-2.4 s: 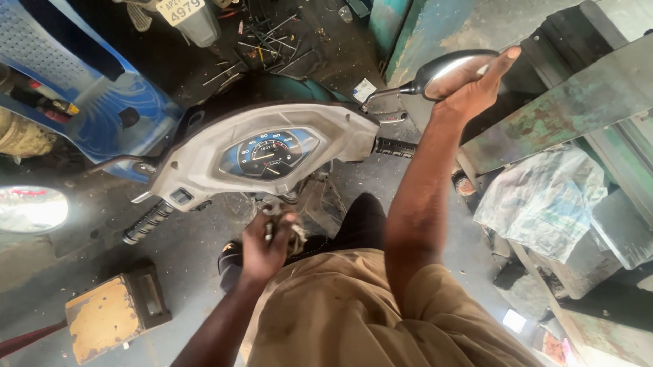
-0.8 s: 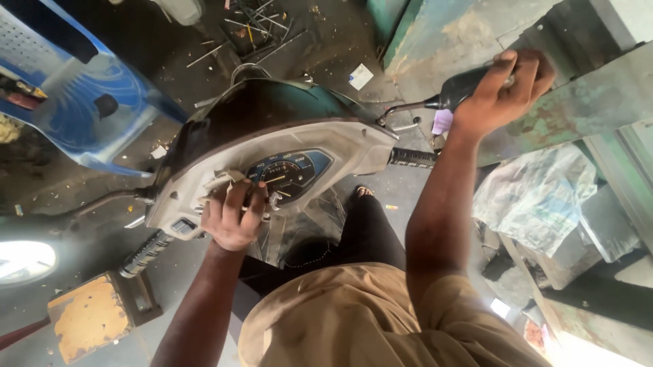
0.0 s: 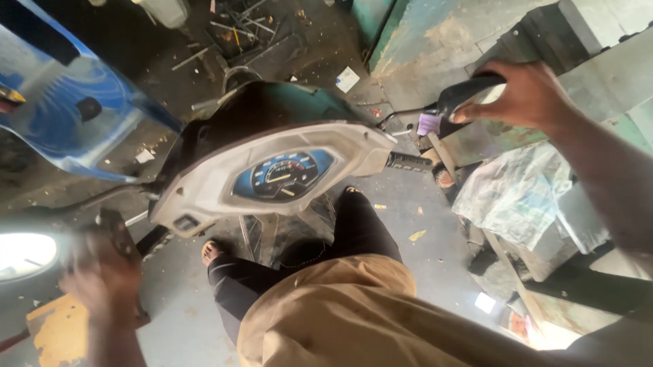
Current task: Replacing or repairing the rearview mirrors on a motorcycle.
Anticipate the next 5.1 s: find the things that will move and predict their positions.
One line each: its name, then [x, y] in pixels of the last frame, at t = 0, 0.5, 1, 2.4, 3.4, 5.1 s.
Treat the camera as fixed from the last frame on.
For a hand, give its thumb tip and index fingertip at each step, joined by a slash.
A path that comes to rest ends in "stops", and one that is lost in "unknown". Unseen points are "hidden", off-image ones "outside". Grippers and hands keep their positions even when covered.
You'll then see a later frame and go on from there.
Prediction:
scooter with grey dashboard: [284, 175] [293, 166] [296, 170] [293, 180] stops
black oval rearview mirror: [472, 96] [489, 90] [489, 49] [462, 53] [452, 46] hidden
beige cloth rag: [114, 232] [152, 248] [156, 269] [313, 240] [392, 101] hidden
steel spanner: hidden hidden hidden [329, 237] [481, 127] [368, 115]
left hand: [118, 228]/[108, 230] [160, 240]/[163, 238] [152, 261]/[146, 269] [286, 224]/[281, 228] [431, 87]/[448, 20] unknown
right hand: [464, 120]/[478, 78] [470, 97]/[516, 54] [464, 75]/[495, 32] [338, 242]/[326, 230] [453, 125]/[464, 115] [365, 121]/[370, 109]

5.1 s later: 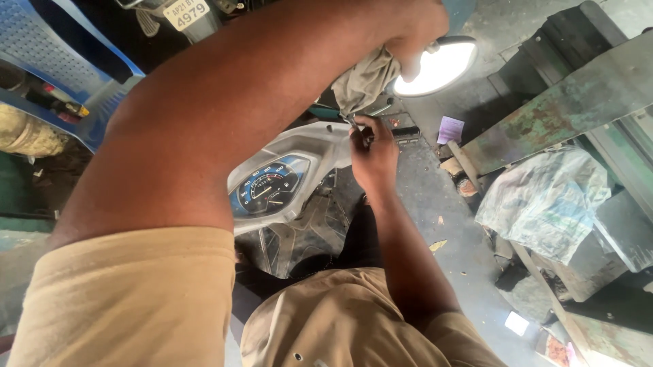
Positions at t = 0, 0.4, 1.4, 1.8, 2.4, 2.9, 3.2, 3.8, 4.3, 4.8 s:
beige cloth rag: hidden [362, 81] [366, 86] [361, 85] [369, 84] [361, 81] [359, 85] [357, 95] [366, 90] [374, 84]
steel spanner: [356, 125] [372, 112] [381, 114] [359, 124] [361, 124] [366, 127] [369, 128] [375, 132] [347, 120] [347, 114]
right hand: [353, 131]/[358, 120] [355, 114]/[355, 106] [379, 103]/[394, 107] [360, 117]/[363, 117] [358, 132]/[359, 119] [375, 109]/[360, 85] [396, 109]/[386, 94] [367, 129]/[367, 123] [345, 125]/[351, 118] [345, 119]/[360, 118]

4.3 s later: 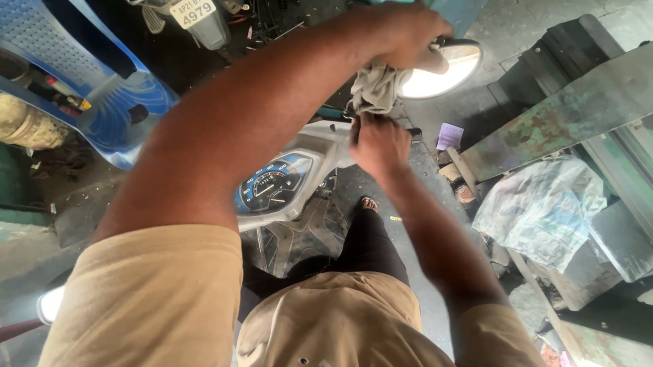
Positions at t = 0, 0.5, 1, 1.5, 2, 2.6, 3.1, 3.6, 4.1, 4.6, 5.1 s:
scooter with grey dashboard: [271, 186] [271, 186] [281, 187] [276, 188] [282, 187] [280, 200] [279, 205] stops
black oval rearview mirror: [441, 69] [446, 58] [448, 52] [410, 28] [365, 9] outside outside [330, 13] stops
beige cloth rag: [377, 89] [385, 84] [387, 78] [356, 59] [324, 49] [306, 55] [308, 60] [312, 107] [343, 213] [338, 242] [280, 224]
steel spanner: hidden hidden hidden hidden hidden hidden hidden [277, 50] [314, 166] [323, 189] [238, 189]
steel spanner: [356, 118] [356, 112] [357, 110] [334, 92] [310, 80] [327, 86] [338, 84] [367, 95] [346, 176] [335, 177] [328, 111]
left hand: [438, 71]/[444, 39] [448, 59]/[448, 28] [434, 61]/[422, 36] [396, 34]/[374, 32] [344, 14]/[326, 22] [320, 7]/outside [330, 19]/outside [314, 50]/[301, 38] [324, 179]/[336, 133] [320, 206]/[311, 151] [253, 196]/[246, 157]
right hand: [354, 123]/[360, 116] [354, 117]/[368, 117] [362, 114]/[378, 114] [341, 93]/[351, 85] [317, 70]/[320, 57] [331, 92]/[339, 78] [334, 90]/[342, 86] [378, 99]/[368, 95] [342, 177]/[337, 168] [335, 213]/[325, 189] [343, 118]/[333, 102]

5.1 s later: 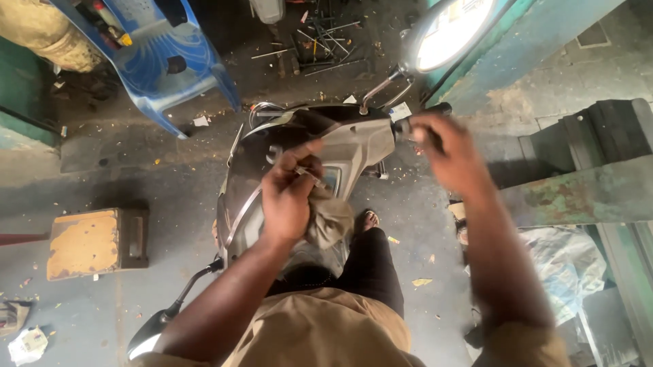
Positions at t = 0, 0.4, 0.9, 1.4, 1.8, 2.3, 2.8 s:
scooter with grey dashboard: [311, 194] [309, 182] [299, 184] [304, 186] [302, 188] [315, 214] [344, 186]
beige cloth rag: [329, 218] [321, 192] [278, 187] [290, 185] [291, 187] [219, 213] [155, 236]
steel spanner: [301, 170] [295, 161] [345, 149] [355, 145] [355, 145] [223, 306] [205, 196]
left hand: [313, 183]/[319, 143] [320, 189]/[315, 182] [341, 163]/[345, 142] [348, 162]/[352, 137] [349, 164]/[356, 140] [262, 315]/[237, 309] [218, 218]/[208, 206]
right hand: [416, 139]/[412, 121] [381, 111]/[369, 100] [380, 113]/[365, 106] [386, 122]/[369, 112] [386, 119]/[370, 111] [402, 107]/[410, 99] [468, 174]/[468, 179]

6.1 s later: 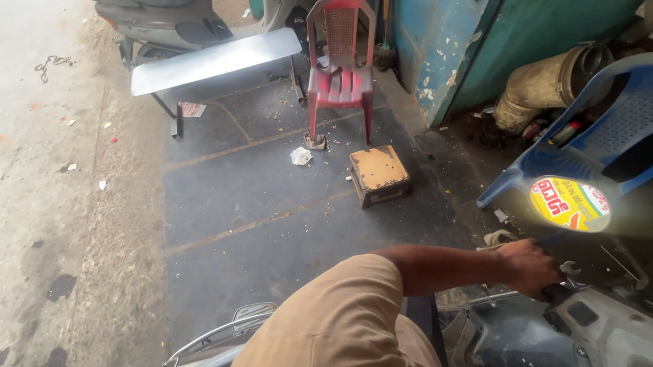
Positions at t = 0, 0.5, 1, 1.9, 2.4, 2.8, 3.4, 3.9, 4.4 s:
scooter with grey dashboard: [602, 331] [604, 331] outside outside outside [585, 363] outside outside outside
beige cloth rag: [498, 240] [494, 237] [468, 258] [494, 202] [486, 204] [484, 203] [464, 210] [446, 217] [482, 260]
steel spanner: [567, 271] [561, 266] [553, 256] [536, 238] [526, 225] [524, 222] [513, 227] [503, 231] hidden
left hand: [547, 304]/[554, 282] [544, 299]/[548, 278] [526, 322]/[519, 300] [519, 258]/[522, 241] [519, 257]/[516, 238] [517, 257]/[517, 237] [495, 245]/[534, 246] [495, 250]/[517, 234] [512, 211]/[506, 207]

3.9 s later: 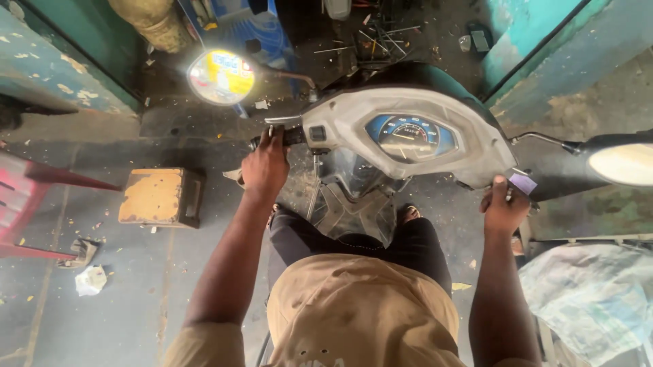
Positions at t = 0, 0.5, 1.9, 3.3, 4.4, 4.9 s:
scooter with grey dashboard: [410, 137] [411, 134] [416, 135] [402, 140] [401, 140] [396, 134]
black oval rearview mirror: [220, 76] [220, 76] [223, 100] [212, 92] [212, 100] [207, 94]
beige cloth rag: [235, 175] [290, 162] [308, 136] [298, 142] [307, 145] [297, 142]
steel spanner: hidden hidden [530, 176] [510, 180] stops
left hand: [285, 148]/[278, 123] [253, 116]/[252, 114] [321, 101]/[318, 93] [311, 106]/[310, 100] [314, 100]/[307, 100] [300, 90]/[298, 93]
right hand: [495, 178]/[492, 186] [509, 160]/[503, 177] [515, 155]/[511, 161] [501, 160]/[494, 171] [501, 160]/[492, 172] [500, 156]/[490, 167]

